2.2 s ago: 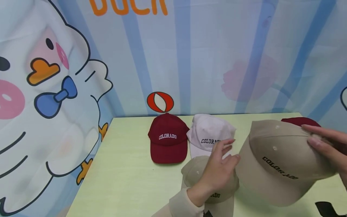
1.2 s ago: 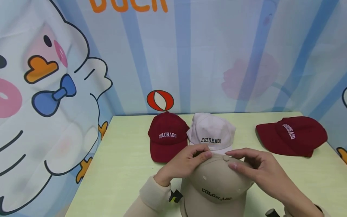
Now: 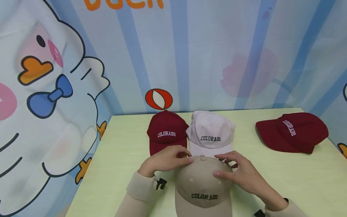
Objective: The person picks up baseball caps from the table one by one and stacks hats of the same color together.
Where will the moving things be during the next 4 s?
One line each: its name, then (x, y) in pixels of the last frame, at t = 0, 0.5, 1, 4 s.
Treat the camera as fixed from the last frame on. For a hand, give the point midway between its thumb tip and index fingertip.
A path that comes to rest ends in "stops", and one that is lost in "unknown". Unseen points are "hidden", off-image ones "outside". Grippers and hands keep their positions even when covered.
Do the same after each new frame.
beige Colorado baseball cap: (204, 187) (195, 188) (193, 187) (187, 191)
left hand: (191, 155) (184, 158) (181, 157) (257, 135)
right hand: (211, 160) (202, 161) (199, 160) (311, 126)

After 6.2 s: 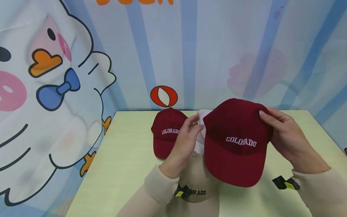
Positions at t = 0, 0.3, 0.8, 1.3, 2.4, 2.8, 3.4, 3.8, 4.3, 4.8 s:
dark red Colorado baseball cap: (237, 142) (220, 150) (206, 152) (198, 143) (170, 118) (167, 123) (171, 133) (171, 134) (171, 135) hidden
left hand: (199, 119) (196, 114) (190, 120) (181, 109) (155, 94) (154, 101) (160, 111) (156, 114) (156, 121) unknown
right hand: (248, 114) (227, 119) (211, 118) (204, 114) (181, 98) (177, 104) (180, 114) (183, 115) (183, 120) unknown

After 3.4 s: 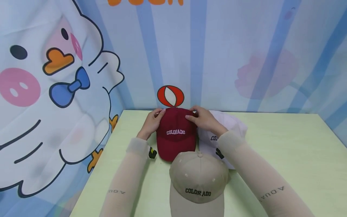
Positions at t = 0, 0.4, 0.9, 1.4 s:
left hand: (166, 112) (162, 114) (162, 121) unknown

